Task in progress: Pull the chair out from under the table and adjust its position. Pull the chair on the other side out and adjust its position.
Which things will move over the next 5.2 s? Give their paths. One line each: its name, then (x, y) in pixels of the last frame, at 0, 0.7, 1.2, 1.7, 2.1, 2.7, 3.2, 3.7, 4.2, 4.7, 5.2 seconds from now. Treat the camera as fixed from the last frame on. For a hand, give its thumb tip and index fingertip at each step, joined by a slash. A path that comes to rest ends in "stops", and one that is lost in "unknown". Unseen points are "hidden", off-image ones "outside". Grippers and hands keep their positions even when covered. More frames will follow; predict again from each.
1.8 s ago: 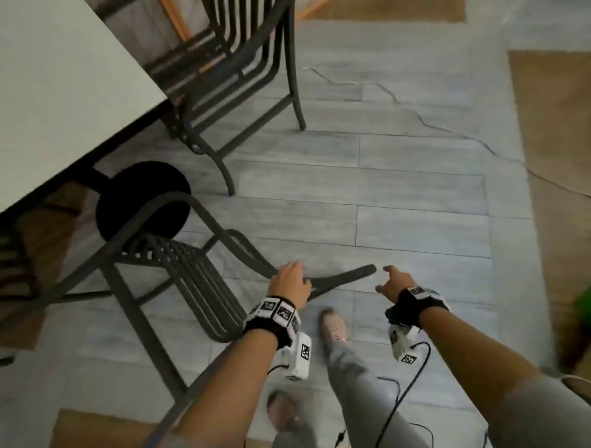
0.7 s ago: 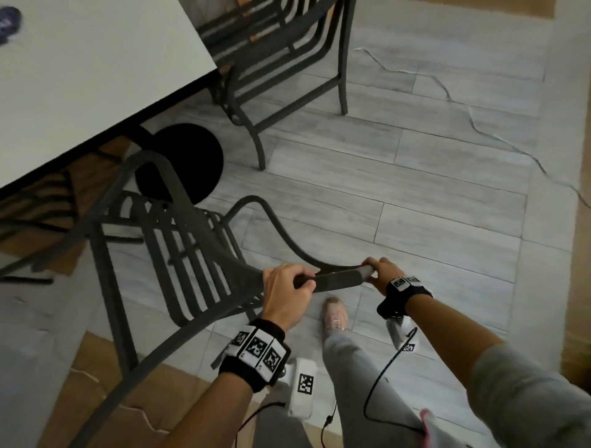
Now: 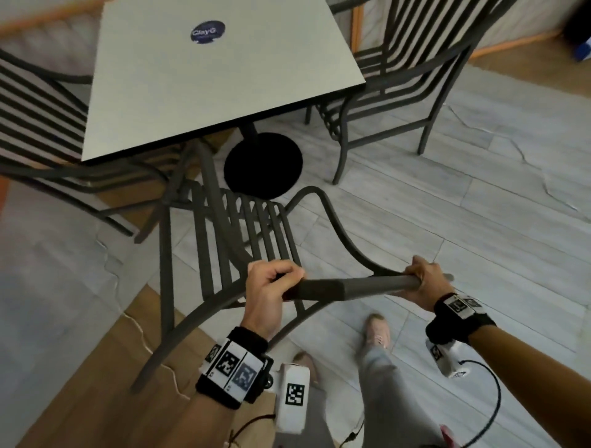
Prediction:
dark slatted metal armchair: (254, 245) (271, 242) (263, 251) (271, 263) (268, 266) (268, 251) (260, 213) (261, 210) (258, 207) (237, 196) (237, 196)
left hand: (301, 266)/(309, 282) (158, 300)/(169, 318) (105, 331)/(124, 327) (139, 334)/(143, 333) (119, 344)/(135, 340) (185, 332)/(196, 320) (190, 270)/(187, 272) (189, 262)/(188, 262) (109, 270)/(125, 264) outside outside
right hand: (386, 296)/(405, 290) (297, 297)/(324, 289) (241, 307)/(258, 305) (243, 336)/(259, 336) (256, 334)/(260, 324) (300, 298)/(308, 294) (284, 243)/(296, 238) (287, 236)/(293, 235) (190, 263)/(194, 256) outside (53, 174)/(53, 166)

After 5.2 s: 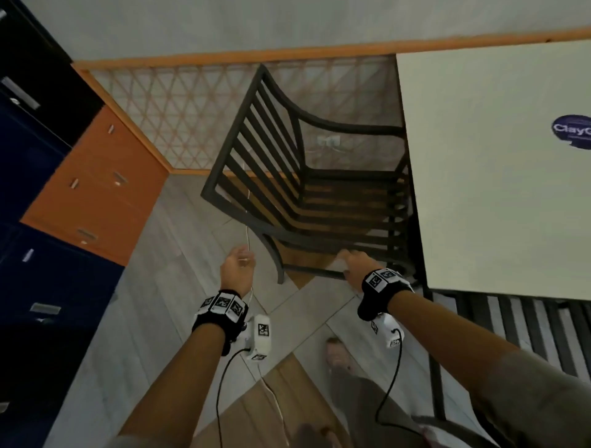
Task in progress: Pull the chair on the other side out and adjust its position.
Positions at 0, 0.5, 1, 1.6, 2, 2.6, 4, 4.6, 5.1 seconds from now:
dark slatted metal armchair: (305, 189) (298, 184) (302, 185) (311, 200) stops
left hand: (254, 260)/(248, 249) (235, 205)/(231, 205) (246, 211)/(241, 210) (261, 235)/(255, 230) (350, 326)/(356, 312) outside outside outside outside
right hand: (349, 270)/(341, 254) (356, 265)/(353, 242) (370, 255)/(365, 244) (362, 265)/(359, 249) (421, 322)/(411, 320) outside outside outside outside

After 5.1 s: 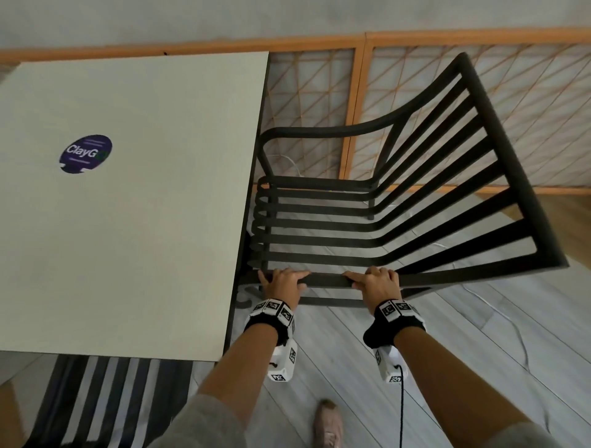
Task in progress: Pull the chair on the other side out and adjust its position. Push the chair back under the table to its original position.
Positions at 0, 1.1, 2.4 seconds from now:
dark slatted metal armchair: (106, 402) (115, 416) (112, 407)
dark slatted metal armchair: (383, 208) (252, 370) (252, 370)
left hand: (303, 284)/(309, 269) outside outside
right hand: (355, 279)/(346, 267) outside outside

